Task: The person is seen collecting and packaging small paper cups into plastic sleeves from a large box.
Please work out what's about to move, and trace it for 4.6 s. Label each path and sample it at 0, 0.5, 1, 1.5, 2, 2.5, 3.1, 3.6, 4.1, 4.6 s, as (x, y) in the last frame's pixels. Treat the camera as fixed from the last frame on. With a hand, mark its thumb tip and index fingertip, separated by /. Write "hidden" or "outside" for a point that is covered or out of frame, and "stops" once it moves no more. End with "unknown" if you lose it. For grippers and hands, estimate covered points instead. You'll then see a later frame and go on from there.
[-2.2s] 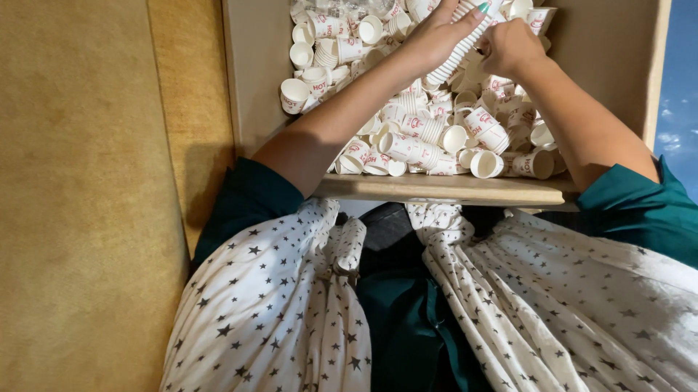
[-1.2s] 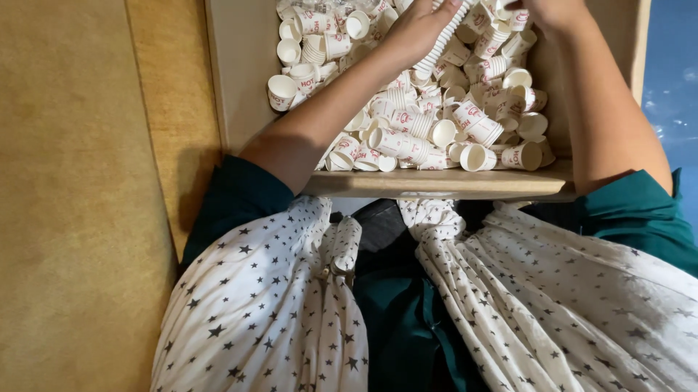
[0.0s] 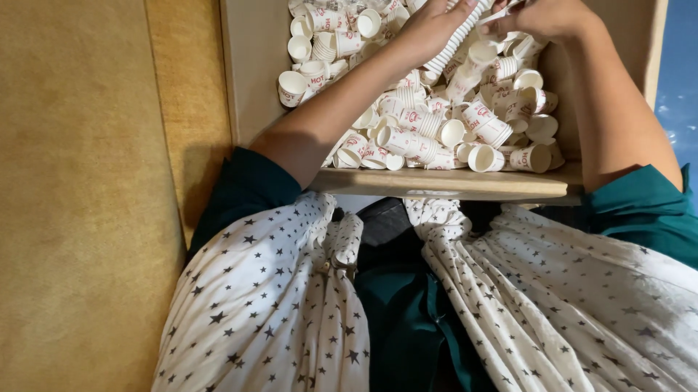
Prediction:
tall stack of white paper cups: (460, 33) (465, 36) (474, 18) stops
left hand: (473, 3)/outside (481, 9)/outside outside outside stops

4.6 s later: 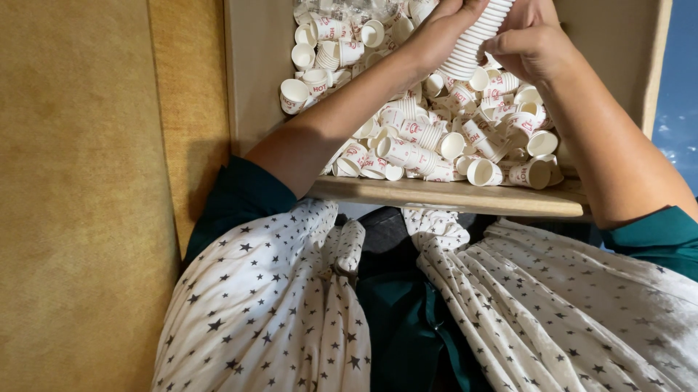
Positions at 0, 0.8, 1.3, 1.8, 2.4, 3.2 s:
right hand: (493, 45)/(483, 1) (488, 56)/(482, 17) (486, 63)/(479, 38) (482, 70)/(468, 31) (472, 82)/(456, 14) (500, 30)/(512, 25)

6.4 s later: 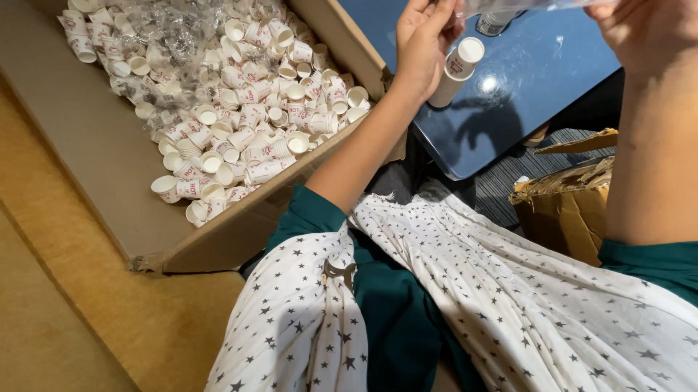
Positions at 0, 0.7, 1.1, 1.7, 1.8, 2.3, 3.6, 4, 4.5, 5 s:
tall stack of white paper cups: (456, 74) (456, 74) (456, 74) (456, 74) (456, 74) (456, 74) (438, 82) (454, 87) (460, 90) (485, 104)
clear plastic sleeve: (523, 5) (543, 38) (550, 51) (508, 76) (515, 70) (475, 40) (450, 68) (466, 83) (465, 93) (492, 112)
left hand: outside (460, 36)/(467, 23) (459, 41)/(466, 32) (446, 38)/(440, 50) (450, 43)/(452, 48) (446, 49)/(450, 34) (419, 102)/(421, 70) (421, 121)/(424, 91) (427, 112)/(434, 73) (449, 80)/(462, 49)
right hand: outside/(622, 16) outside/(482, 13) (515, 8)/(515, 28) (513, 6)/(513, 9) (511, 13)/(512, 13) (499, 29)/(507, 31) (460, 77)/(454, 75) (458, 93)/(457, 84) (461, 85)/(458, 76) (504, 59)/(485, 62)

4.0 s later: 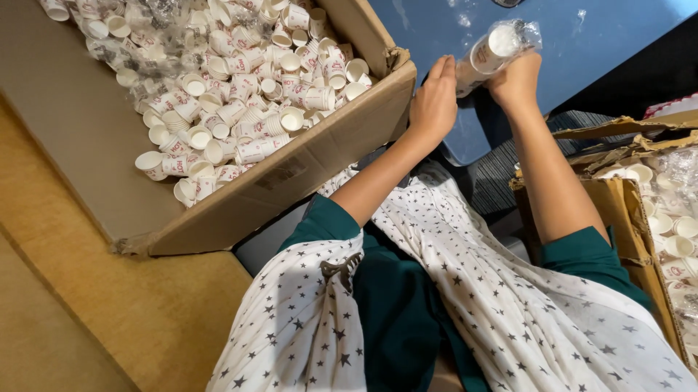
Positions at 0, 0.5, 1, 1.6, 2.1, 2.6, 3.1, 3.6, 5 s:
tall stack of white paper cups: (486, 57) (493, 61) (525, 84) (518, 68) (491, 33) (496, 28) (513, 46) (532, 13) hidden
clear plastic sleeve: (496, 50) (494, 62) (524, 89) (510, 58) (494, 25) (499, 26) (514, 45) (530, 14) hidden
left hand: (440, 91)/(448, 56) (448, 82)/(462, 35) (480, 46)/(502, 10) (479, 9)/outside (492, 55)/outside (484, 60)/(492, 23) (500, 76)/(517, 34) (488, 20)/outside (273, 120)/(278, 110)
right hand: (485, 61)/(486, 50) (491, 52)/(489, 41) (548, 26)/(525, 27) (557, 34)/(561, 29) (575, 11)/outside (493, 52)/(500, 40) (514, 43)/(533, 40) (559, 21)/outside (311, 39)/(310, 25)

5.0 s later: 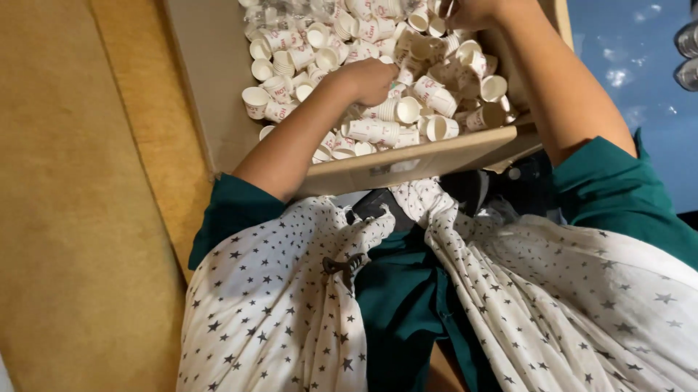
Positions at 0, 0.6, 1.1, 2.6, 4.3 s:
left hand: (381, 88)/(387, 81) (395, 84)/(406, 71) outside outside outside/(419, 5)
right hand: (445, 23)/(448, 9) (442, 61)/(450, 47) unknown

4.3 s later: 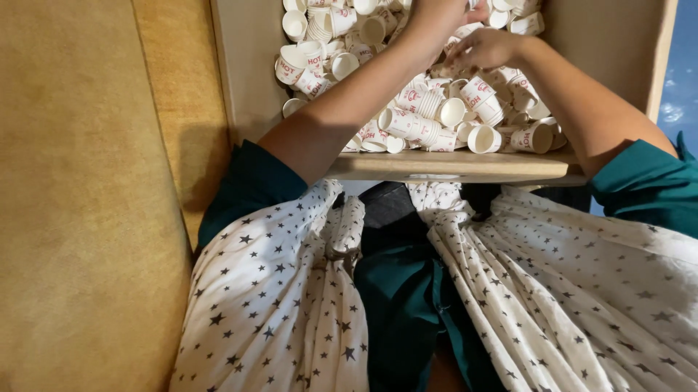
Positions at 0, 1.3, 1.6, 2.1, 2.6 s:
short stack of white paper cups: (473, 4) (483, 11) (483, 16) (481, 14) outside
left hand: outside outside/(481, 4) outside/(488, 13) outside/(486, 6) outside
right hand: (457, 55)/(448, 54) (507, 39)/(531, 14) (524, 35)/(527, 30) unknown

